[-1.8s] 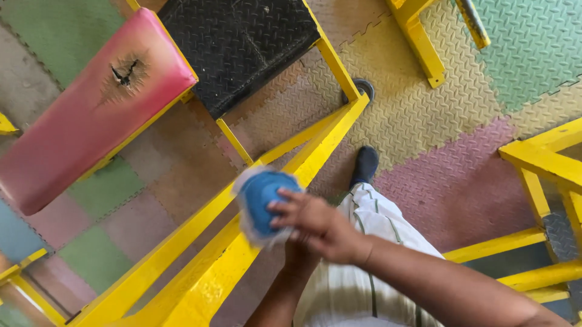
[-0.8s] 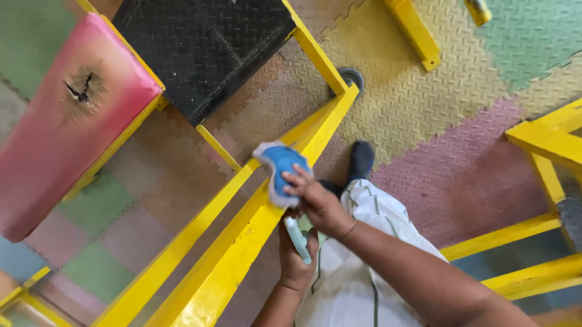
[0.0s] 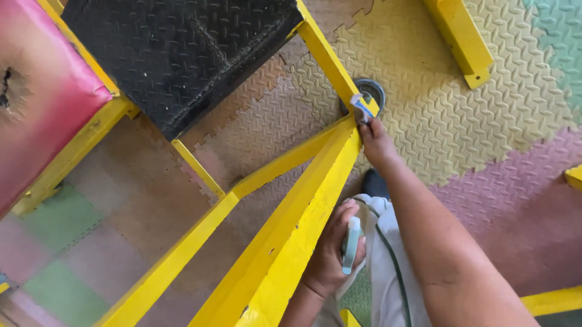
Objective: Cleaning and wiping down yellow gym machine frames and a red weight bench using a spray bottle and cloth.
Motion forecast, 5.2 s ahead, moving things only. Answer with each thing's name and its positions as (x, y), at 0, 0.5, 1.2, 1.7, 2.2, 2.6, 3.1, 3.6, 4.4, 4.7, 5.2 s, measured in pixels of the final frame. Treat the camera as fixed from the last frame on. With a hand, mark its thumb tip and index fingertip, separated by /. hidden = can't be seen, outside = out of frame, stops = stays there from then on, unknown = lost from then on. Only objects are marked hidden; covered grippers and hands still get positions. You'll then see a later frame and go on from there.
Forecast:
pale green spray bottle: (352, 242) (353, 295) outside hidden hidden hidden hidden hidden hidden hidden hidden
blue and grey cleaning cloth: (362, 109) (347, 134) hidden outside hidden hidden hidden hidden hidden hidden hidden
left hand: (364, 239)/(355, 207) (370, 293)/(352, 251) outside unknown
right hand: (363, 127)/(363, 122) (349, 165)/(349, 141) unknown

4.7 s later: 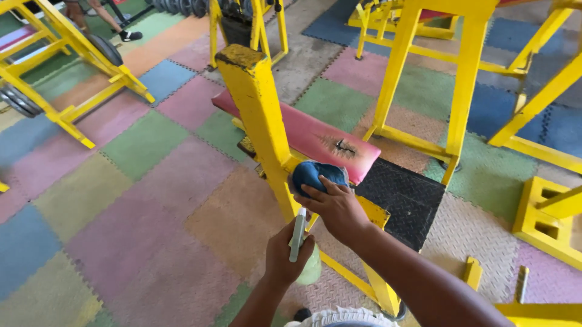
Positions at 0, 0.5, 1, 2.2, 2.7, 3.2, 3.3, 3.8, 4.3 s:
pale green spray bottle: (303, 249) (305, 248) (294, 247) (279, 225) (278, 218) (244, 196) (239, 192) (233, 188) (232, 189)
blue and grey cleaning cloth: (318, 179) (342, 194) (316, 170) (315, 171) (311, 173) (309, 150) (300, 134) (286, 156) (287, 104)
left hand: (311, 239)/(305, 214) (312, 237)/(306, 213) (301, 238)/(296, 214) (287, 216)/(285, 193) (284, 208)/(284, 186) (253, 190)/(258, 173) (247, 188)/(254, 170) (243, 184)/(251, 170) (242, 186)/(253, 168)
right hand: (321, 208)/(297, 196) (347, 222)/(325, 193) (303, 188)/(307, 159) (321, 198)/(296, 177) (309, 196)/(292, 173) (310, 158)/(319, 144) (296, 146)/(310, 129) (280, 172)/(296, 154) (274, 130)/(266, 109)

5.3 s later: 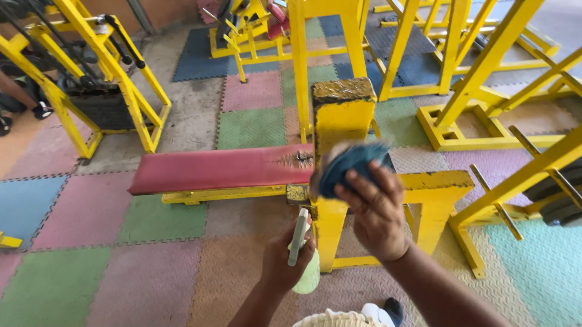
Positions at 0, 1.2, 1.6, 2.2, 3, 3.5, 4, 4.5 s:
pale green spray bottle: (302, 253) (297, 254) (294, 256) (292, 257) (297, 258) (303, 257) (315, 258) (354, 252)
blue and grey cleaning cloth: (350, 167) (347, 165) (338, 160) (335, 143) (344, 203) (360, 190) (371, 189) (423, 177)
left hand: (312, 242)/(305, 218) (306, 242)/(301, 220) (304, 243)/(298, 222) (303, 248)/(296, 225) (308, 247)/(303, 224) (314, 247)/(310, 233) (323, 244)/(319, 223) (365, 241)/(356, 219)
right hand: (355, 197)/(338, 188) (352, 192)/(333, 185) (340, 181)/(316, 173) (337, 161)/(316, 151) (355, 217)/(343, 211) (382, 205)/(378, 189) (345, 206)/(348, 184) (404, 192)/(405, 172)

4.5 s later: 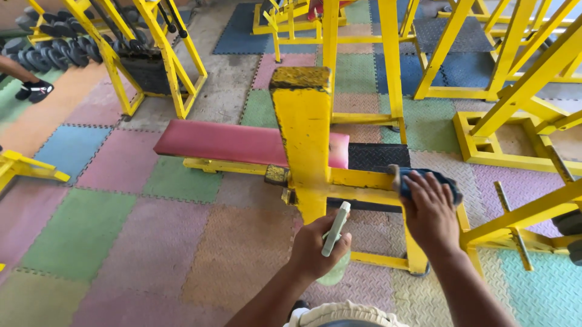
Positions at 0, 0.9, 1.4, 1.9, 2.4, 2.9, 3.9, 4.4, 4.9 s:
pale green spray bottle: (335, 244) (344, 249) (300, 226) (282, 229) (278, 236) (283, 248) (248, 208) (237, 183) (247, 188)
blue and grey cleaning cloth: (426, 186) (386, 164) (394, 150) (377, 168) (354, 159) (329, 208) (264, 171) (263, 152) (283, 159)
left hand: (347, 236)/(344, 214) (355, 239)/(345, 212) (312, 215)/(307, 192) (294, 221)/(296, 195) (292, 230)/(296, 206) (294, 244)/(291, 203) (263, 205)/(243, 155) (252, 187)/(247, 135) (259, 199)/(268, 143)
right hand: (403, 197)/(408, 178) (390, 179)/(390, 179) (397, 146)/(391, 139) (391, 155)/(376, 156) (336, 178)/(330, 159) (336, 222)/(338, 205) (277, 211)/(282, 196) (234, 190)/(260, 160) (239, 192)/(272, 162)

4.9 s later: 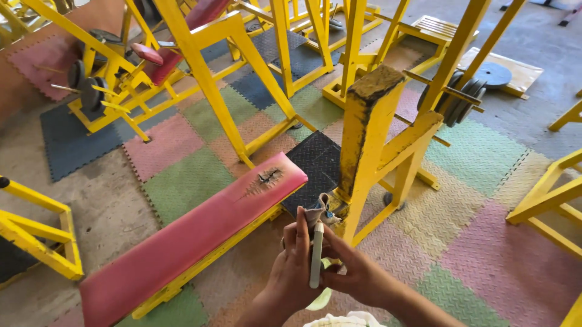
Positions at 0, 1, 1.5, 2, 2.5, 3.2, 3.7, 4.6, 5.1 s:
pale green spray bottle: (317, 268) (368, 233) (333, 216) (296, 209) (303, 231) (292, 236) (283, 193) (277, 171) (280, 164)
blue and grey cleaning cloth: (318, 213) (327, 180) (321, 166) (310, 139) (326, 150) (327, 146) (324, 149) (334, 142) (334, 141)
left hand: (330, 267)/(293, 212) (325, 197)/(313, 164) (312, 171)/(316, 158) (305, 141)/(312, 139) (323, 162)/(332, 157) (326, 158)/(338, 157) (318, 151)/(328, 156) (320, 148)/(335, 153) (320, 144)/(335, 153)
right hand: (319, 278)/(313, 224) (350, 234)/(362, 191) (324, 204)/(341, 183) (289, 199)/(315, 179) (293, 222)/(322, 208) (280, 236)/(316, 216) (276, 191)/(306, 170) (281, 166)/(300, 152) (285, 159)/(307, 150)

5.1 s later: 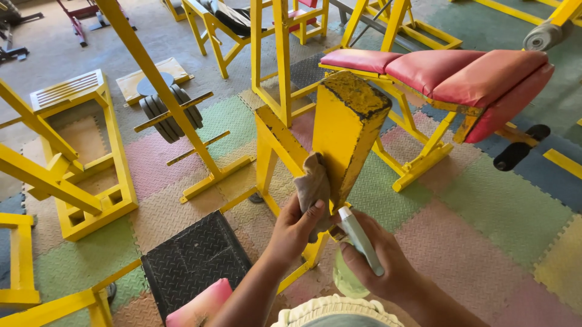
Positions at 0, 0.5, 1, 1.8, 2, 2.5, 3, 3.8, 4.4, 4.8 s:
blue and grey cleaning cloth: (314, 189) (308, 189) (333, 155) (311, 116) (311, 138) (307, 201) (309, 151) (306, 181) (322, 155) (304, 181)
left hand: (320, 203)/(324, 194) (314, 199)/(318, 187) (357, 178)/(333, 135) (327, 135)/(299, 96) (333, 161)/(306, 121) (309, 195)/(311, 187) (327, 170)/(310, 142) (324, 197)/(304, 170) (344, 181)/(318, 145) (323, 200)/(301, 174)
right hand: (347, 247)/(343, 214) (349, 234)/(344, 210) (356, 233)/(357, 210) (348, 234)/(348, 214) (349, 235)/(348, 213) (347, 234)/(345, 212) (350, 235)/(351, 211) (349, 238)/(352, 212) (348, 237)/(351, 214) (345, 241)/(344, 217)

